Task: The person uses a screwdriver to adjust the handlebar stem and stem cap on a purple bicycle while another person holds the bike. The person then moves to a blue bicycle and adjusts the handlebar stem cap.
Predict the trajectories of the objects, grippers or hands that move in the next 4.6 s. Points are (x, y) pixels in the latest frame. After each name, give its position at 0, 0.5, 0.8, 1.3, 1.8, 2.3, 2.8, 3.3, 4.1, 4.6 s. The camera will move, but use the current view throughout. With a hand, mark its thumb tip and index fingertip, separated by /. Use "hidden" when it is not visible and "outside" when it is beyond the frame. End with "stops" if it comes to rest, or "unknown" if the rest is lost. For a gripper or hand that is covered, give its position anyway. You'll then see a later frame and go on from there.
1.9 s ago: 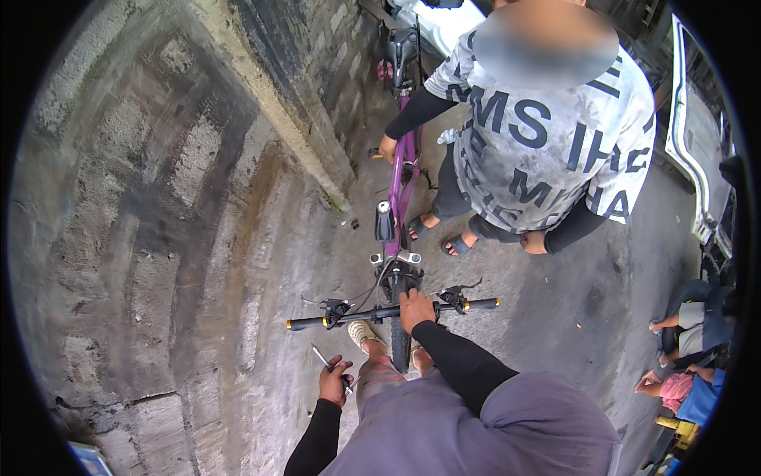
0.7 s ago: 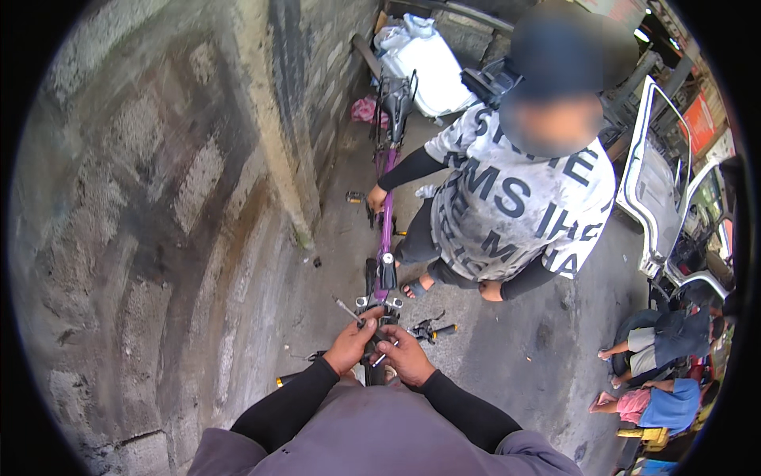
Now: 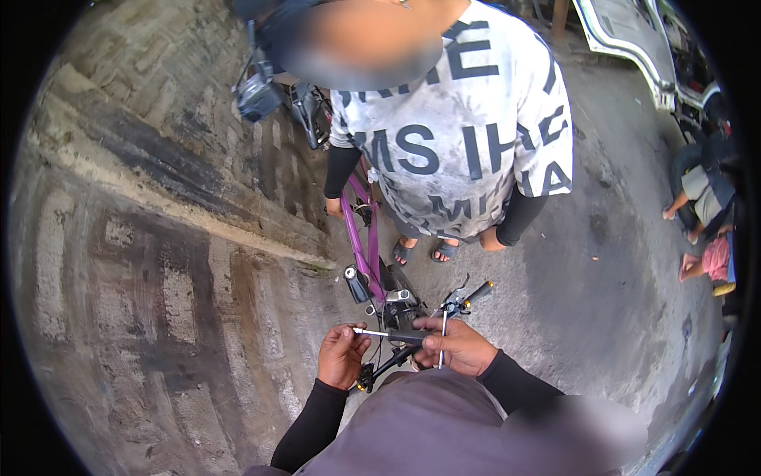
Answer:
T-handle screwdriver with black grip: (404, 338) (473, 329) (463, 323) (485, 324) (483, 327) (475, 325) (438, 327) (417, 328) (415, 283) (404, 269)
small silver screwdriver bit: (358, 330) (306, 297) (369, 293) (397, 277) (432, 260) hidden hidden hidden hidden hidden
small silver screwdriver bit: hidden hidden hidden hidden hidden (421, 249) (384, 316) (365, 320) (373, 267) (367, 269)
left hand: (347, 330)/(350, 327) (297, 298)/(301, 296) (359, 287)/(365, 278) (398, 280)/(397, 266) (436, 271)/(440, 248) (414, 254)/(411, 248) (374, 313)/(373, 305) (358, 316)/(357, 315) (366, 286)/(335, 268) (365, 297)/(344, 270)
right hand: (424, 340)/(418, 320) (485, 336)/(477, 324) (478, 335)/(472, 318) (496, 338)/(492, 322) (493, 340)/(488, 325) (485, 340)/(480, 325) (449, 342)/(447, 324) (432, 341)/(424, 323) (427, 295)/(429, 284) (415, 271)/(414, 265)

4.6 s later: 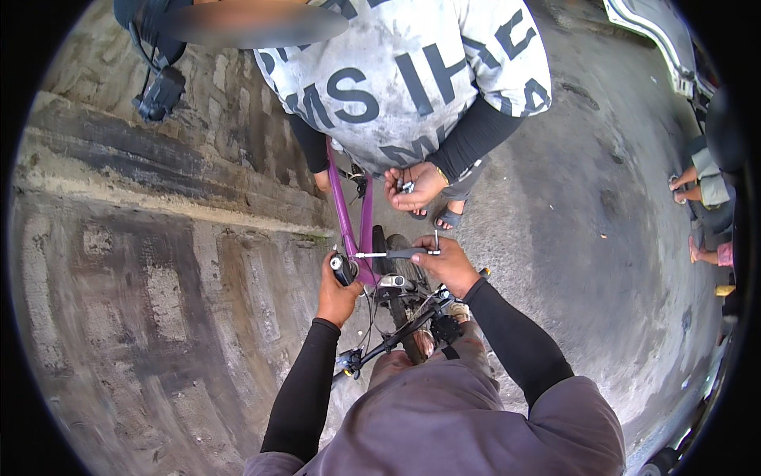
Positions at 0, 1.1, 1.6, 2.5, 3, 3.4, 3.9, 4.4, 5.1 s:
T-handle screwdriver with black grip: (401, 253) (389, 247) (400, 239) (401, 231) (397, 235) (397, 233) (406, 228) (414, 226) (446, 217)
black handlebar stem: (341, 269) (344, 272) (348, 266) (346, 275) (346, 275) (346, 275) (354, 265) (367, 261) (374, 259)
small silver screwdriver bit: (359, 255) (353, 256) (359, 249) (372, 241) (370, 242) (370, 242) (373, 242) (380, 240) (415, 228)
left hand: (359, 282)/(335, 252) (362, 284)/(339, 253) (364, 271)/(341, 241) (369, 250)/(366, 244) (361, 248)/(363, 241) (360, 249)/(364, 241) (367, 271)/(354, 251) (376, 269)/(361, 248) (386, 266)/(374, 248)
right hand: (413, 257)/(412, 248) (413, 250)/(393, 243) (426, 236)/(412, 210) (412, 218)/(412, 211) (401, 219)/(407, 211) (410, 210)/(409, 212) (428, 200)/(416, 210) (445, 195)/(428, 209) (474, 194)/(460, 199)

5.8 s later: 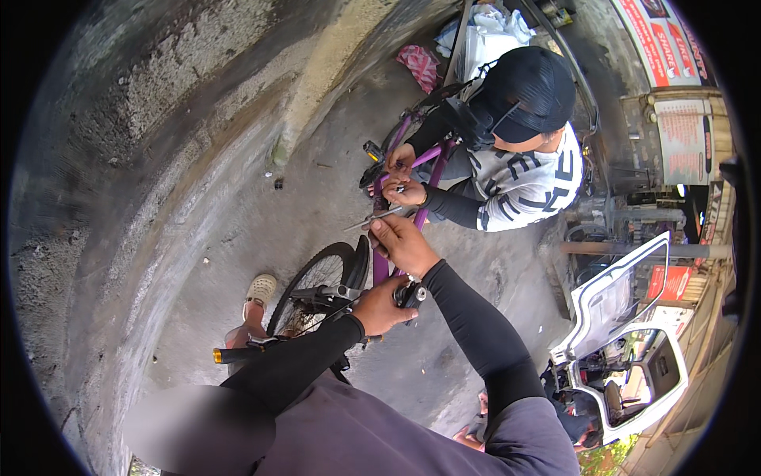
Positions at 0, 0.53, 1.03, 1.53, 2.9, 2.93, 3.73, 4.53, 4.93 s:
T-handle screwdriver with black grip: (378, 224) (370, 230) (350, 240) (363, 240) (345, 237) (346, 238) (353, 246) (352, 249) (348, 259)
black handlebar stem: (410, 295) (411, 296) (404, 299) (403, 307) (394, 301) (396, 301) (404, 291) (409, 288) (410, 287)
small silver screwdriver bit: hidden hidden hidden hidden (379, 266) (382, 266) (391, 270) (393, 274) (394, 276)
left hand: (415, 315)/(407, 285) (416, 314)/(409, 292) (413, 309)/(407, 292) (360, 221)/(355, 226) (344, 232)/(315, 239) (348, 225)/(315, 242) (331, 223)/(336, 225) (333, 227)/(332, 225) (333, 250)/(322, 254)
right hand: (371, 221)/(366, 234) (360, 225)/(357, 240) (338, 237)/(353, 245) (368, 228)/(364, 228) (373, 310)/(411, 275) (372, 310)/(411, 275) (389, 301)/(409, 288) (398, 290)/(410, 282) (396, 294)/(410, 283)

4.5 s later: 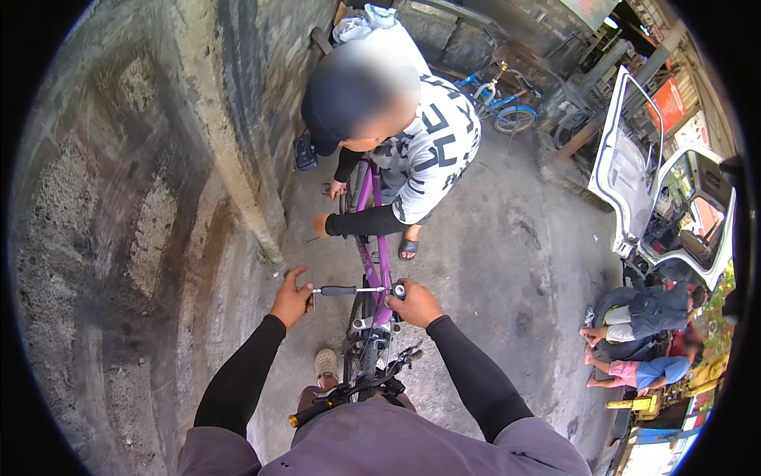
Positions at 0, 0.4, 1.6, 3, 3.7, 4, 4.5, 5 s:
T-handle screwdriver with black grip: (339, 290) (339, 299) (327, 298) (293, 342) (280, 357) (277, 358) (258, 425) (301, 459)
black handlebar stem: (398, 292) (399, 290) (400, 286) (423, 261) (386, 345) (387, 345) (410, 370) (424, 393)
small silver screwdriver bit: (382, 289) (382, 290) (362, 268) (313, 306) (301, 320) (296, 320) (256, 377) (303, 417)
left hand: (313, 284)/(315, 283) (321, 299)/(320, 307) (307, 305)/(309, 288) (275, 354)/(269, 336) (261, 369)/(256, 350) (259, 370)/(253, 351) (249, 446)/(236, 432) (289, 475)/(279, 466)
right hand: (388, 298)/(399, 286) (390, 303)/(400, 287) (394, 293)/(407, 282) (410, 268)/(424, 250) (381, 319)/(371, 322) (377, 331)/(369, 330) (404, 361)/(392, 352) (425, 383)/(419, 381)

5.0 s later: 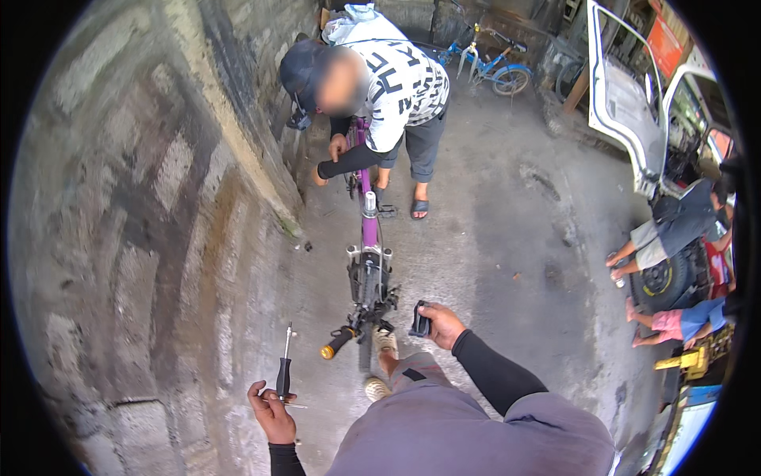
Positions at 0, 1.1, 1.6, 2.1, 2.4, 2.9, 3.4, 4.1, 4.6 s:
T-handle screwdriver with black grip: (284, 376) (528, 246) (519, 161) (489, 91) (470, 64) (445, 56) (445, 57) (431, 23) (477, 9)
black handlebar stem: (421, 319) (571, 240) (559, 141) (534, 95) (489, 52) (387, 40) (340, 75) hidden hidden
small silver screwdriver bit: (290, 330) (557, 231) (539, 159) (503, 83) (472, 59) (442, 50) (428, 58) (423, 19) (466, 4)
left hand: (270, 393)/(261, 382) (513, 244)/(513, 234) (524, 166)/(513, 161) (495, 94)/(490, 95) (477, 65)/(473, 67) (450, 54)/(444, 57) (446, 55)/(446, 59) (444, 23)/(428, 27) (467, 30)/(456, 30)
right hand: (419, 307)/(416, 307) (576, 228)/(561, 224) (564, 133)/(550, 133) (537, 89)/(534, 91) (490, 48)/(485, 50) (392, 42)/(383, 38) (345, 74)/(340, 79) (436, 24)/(428, 24) (481, 7)/(475, 10)

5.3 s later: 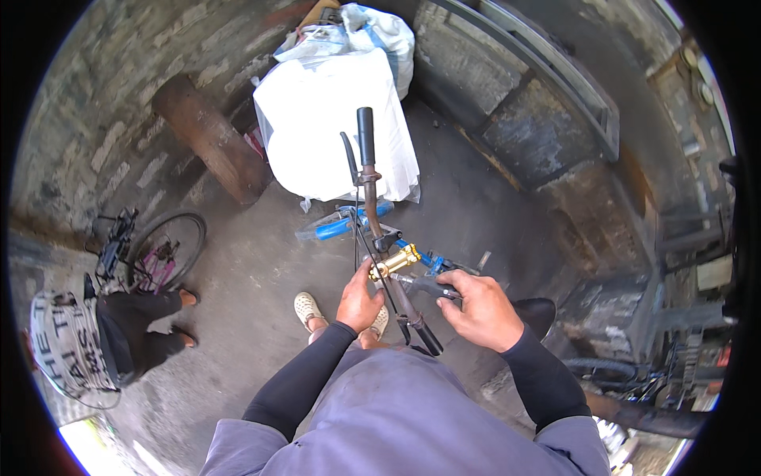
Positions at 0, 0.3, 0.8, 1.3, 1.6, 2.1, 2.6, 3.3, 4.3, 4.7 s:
T-handle screwdriver with black grip: (428, 287) (415, 277) (410, 268) (399, 264) (395, 265) (385, 249) (393, 267) (403, 250) (407, 250) (396, 249)
small silver screwdriver bit: (394, 276) (381, 273) (376, 270) (374, 272) (373, 274) (367, 273) (370, 278) (380, 272) stops
left hand: (379, 292)/(368, 259) (393, 277)/(379, 259) (393, 274)/(384, 258) (397, 271)/(384, 258) (399, 272)/(385, 259) (400, 272)/(390, 258) (395, 274)/(383, 264) (392, 275)/(381, 262) (384, 276)/(372, 270) (385, 275)/(379, 257)
right hand: (442, 303)/(443, 280) (431, 286)/(429, 268) (424, 277)/(425, 259) (404, 275)/(419, 260) (400, 279)/(418, 262) (398, 250)/(378, 238) (420, 260)/(393, 250) (397, 264)/(394, 234) (397, 257)/(394, 224) (391, 262)/(382, 234)

